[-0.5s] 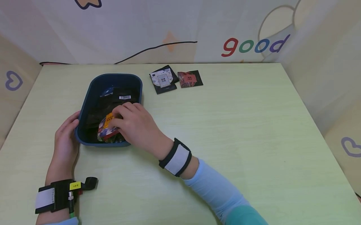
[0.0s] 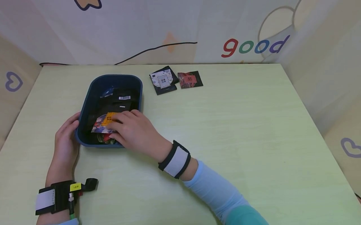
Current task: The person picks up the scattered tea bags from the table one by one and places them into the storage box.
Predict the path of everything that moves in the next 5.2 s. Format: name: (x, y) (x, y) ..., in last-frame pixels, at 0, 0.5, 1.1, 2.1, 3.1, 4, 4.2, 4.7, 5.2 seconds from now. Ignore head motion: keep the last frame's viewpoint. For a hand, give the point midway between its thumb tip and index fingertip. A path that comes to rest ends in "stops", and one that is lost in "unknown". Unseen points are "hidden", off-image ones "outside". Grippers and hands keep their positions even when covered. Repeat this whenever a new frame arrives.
black tea bag with white and lavender print: (163, 81) (163, 81) (163, 81) (160, 77) (120, 95) (117, 99) (117, 99) hidden hidden
black tea bag with white barcode: (172, 73) (172, 73) (172, 73) (172, 73) (172, 73) (162, 68) (159, 63) (114, 100) (111, 109)
right hand: (116, 131) (119, 118) (151, 84) (168, 78) (133, 91) (172, 75) (171, 69) (130, 97) (128, 112)

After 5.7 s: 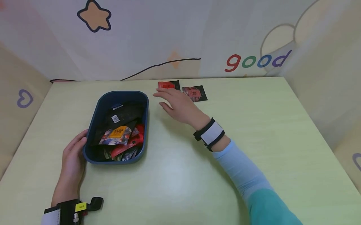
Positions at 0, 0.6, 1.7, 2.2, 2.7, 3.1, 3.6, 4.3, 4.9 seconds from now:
black tea bag with pinkish-red print: (195, 94) (191, 94) (187, 100) (182, 98) (167, 94) (129, 127) (120, 134) (125, 133) (125, 133)
right hand: (162, 101) (192, 93) (190, 105) (189, 103) (175, 97) (140, 124) (133, 137) (159, 99) (171, 94)

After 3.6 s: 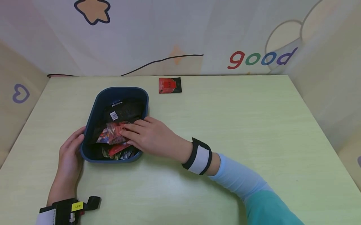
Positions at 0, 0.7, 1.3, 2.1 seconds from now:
right hand: (132, 136) (160, 97) (172, 91) (178, 91)

